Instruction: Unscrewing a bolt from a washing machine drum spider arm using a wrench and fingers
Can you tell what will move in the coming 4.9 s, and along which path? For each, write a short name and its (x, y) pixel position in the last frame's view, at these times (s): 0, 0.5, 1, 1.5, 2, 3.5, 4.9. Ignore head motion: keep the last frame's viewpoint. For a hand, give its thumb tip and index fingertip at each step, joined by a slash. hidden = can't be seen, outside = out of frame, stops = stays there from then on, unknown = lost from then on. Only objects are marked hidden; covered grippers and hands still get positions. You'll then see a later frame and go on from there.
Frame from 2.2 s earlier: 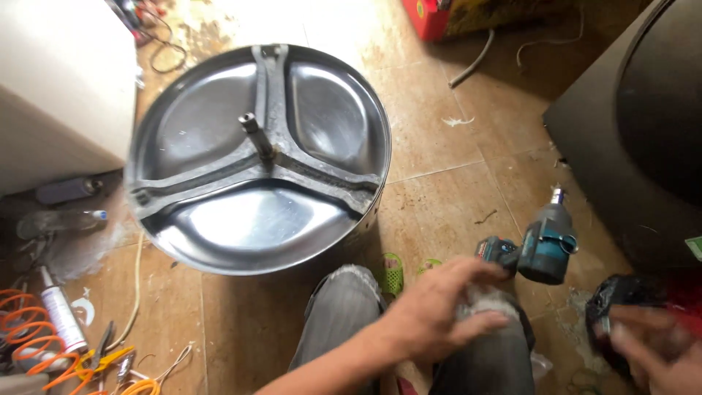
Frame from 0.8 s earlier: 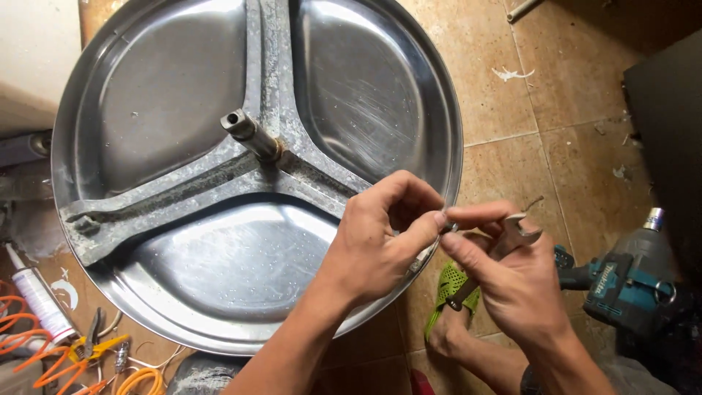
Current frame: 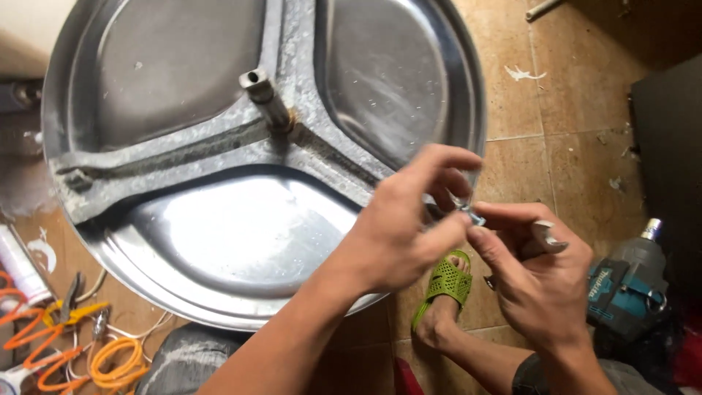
silver combination wrench: (540, 241) (535, 246) (533, 241) (530, 243) (523, 249) (504, 218) (475, 236)
small steel bolt: (473, 216) (467, 224) (471, 221) (465, 220) (462, 219) (474, 200) (458, 208)
left hand: (462, 210)/(478, 175) (459, 212)/(462, 201) (462, 213)/(445, 224) (461, 202)/(444, 222) (457, 202)/(442, 220) (463, 216)/(470, 178) (449, 227)/(452, 202)
right hand: (470, 240)/(476, 212) (468, 242)/(474, 216) (467, 237)/(473, 213) (462, 238)/(467, 213) (458, 235)/(468, 213) (469, 209)/(472, 195) (458, 212)/(452, 218)

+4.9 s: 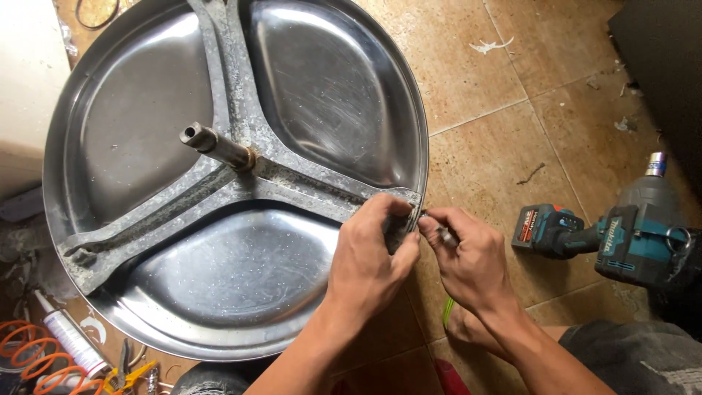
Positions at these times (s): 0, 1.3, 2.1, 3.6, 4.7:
silver combination wrench: (446, 236) (442, 214) (471, 230) (465, 226) (464, 232)
left hand: (413, 235)/(411, 212) (405, 230)/(399, 207) (400, 236)/(410, 214) (366, 210)/(356, 184) (389, 202)/(375, 187)
right hand: (424, 217)/(423, 223) (431, 230)/(427, 196) (436, 219)/(432, 224) (417, 227)/(417, 214) (419, 230)/(420, 218)

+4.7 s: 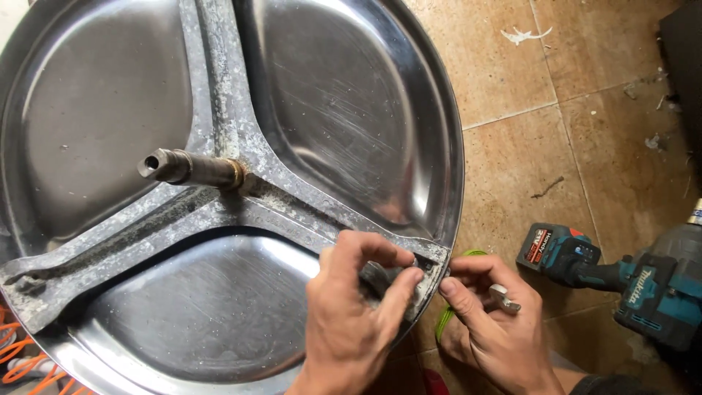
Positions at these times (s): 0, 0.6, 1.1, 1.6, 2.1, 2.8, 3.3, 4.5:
silver combination wrench: (501, 300) (497, 299) (498, 303) (468, 299) (495, 289) (462, 274) (488, 289) (491, 287)
small steel bolt: (445, 270) (444, 270) (448, 265) (444, 254) (442, 256) (431, 258) (440, 258) (439, 260)
small steel nut: (418, 263) (426, 262) (432, 261) (424, 248) stops
left hand: (415, 274)/(399, 257) (430, 268)/(420, 267) (425, 268)/(417, 260) (417, 261)/(397, 255) (416, 262)/(398, 256) (417, 258)/(395, 252) (420, 264)/(399, 255) (420, 263)/(400, 256)
right hand: (446, 289)/(448, 272) (442, 287)/(442, 271) (446, 284)/(448, 267) (443, 265)/(449, 250) (451, 269)/(447, 262) (445, 254)/(430, 271) (442, 274)/(445, 261) (442, 277)/(447, 257)

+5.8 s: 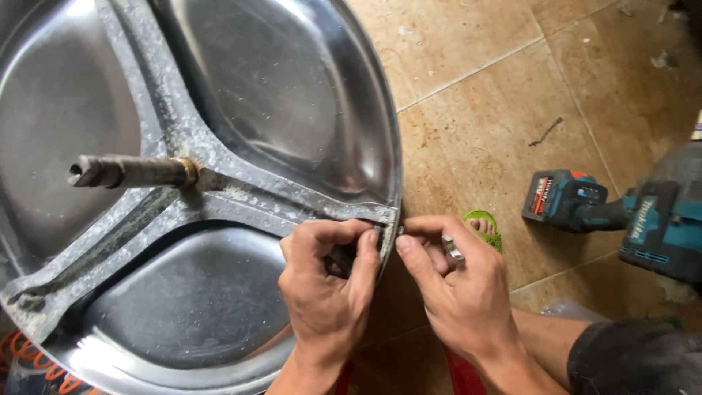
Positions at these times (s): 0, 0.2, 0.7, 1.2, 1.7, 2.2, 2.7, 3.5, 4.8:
silver combination wrench: (452, 250) (430, 255) (433, 239) (413, 258) (440, 230) (455, 236) (414, 228) (468, 221) (426, 232)
left hand: (374, 238)/(351, 234) (372, 237)/(345, 235) (370, 236)/(336, 230) (369, 232)/(343, 229) (367, 249)/(349, 229) (364, 245)/(335, 242) (366, 241)/(339, 234) (374, 259)/(350, 240) (399, 273)/(352, 219)
right hand: (404, 244)/(406, 233) (401, 235)/(404, 226) (402, 230)/(399, 237) (393, 238)/(394, 243) (445, 222)/(411, 232) (421, 246)/(413, 232) (405, 232)/(393, 224) (424, 227)/(419, 217) (428, 232)/(423, 226)

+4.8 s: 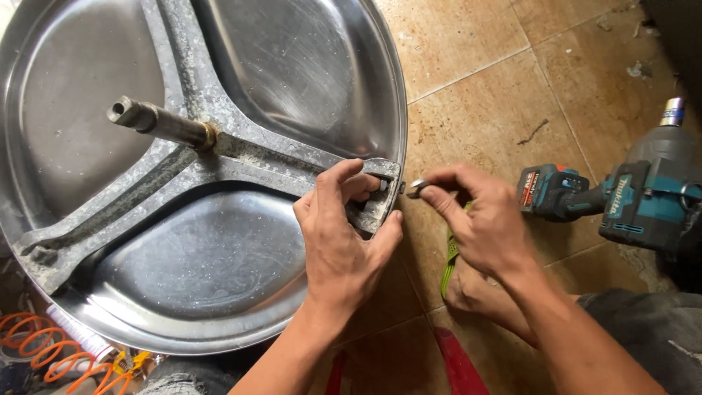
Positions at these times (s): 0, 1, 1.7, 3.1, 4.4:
silver combination wrench: (422, 188) (405, 193) (450, 168) (401, 204) (453, 178)
right hand: (424, 186)/(420, 183) (405, 199)/(388, 204) (421, 185)/(419, 176) (409, 209)/(405, 213) (421, 190)/(422, 186)

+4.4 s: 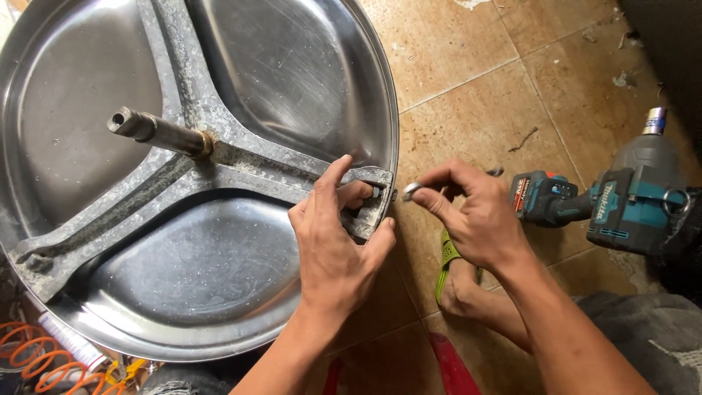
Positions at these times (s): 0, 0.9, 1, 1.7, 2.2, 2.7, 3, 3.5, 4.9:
silver combination wrench: (448, 183) (396, 199) (398, 199) (409, 186) (402, 202) (422, 184) (405, 188) (413, 187) (414, 185)
right hand: (416, 194)/(417, 190) (399, 196)/(387, 209) (401, 199)/(397, 212) (406, 197)/(407, 192) (409, 202)/(395, 216) (410, 193)/(413, 188) (404, 194)/(402, 200) (412, 196)/(413, 195) (410, 195)/(412, 191)

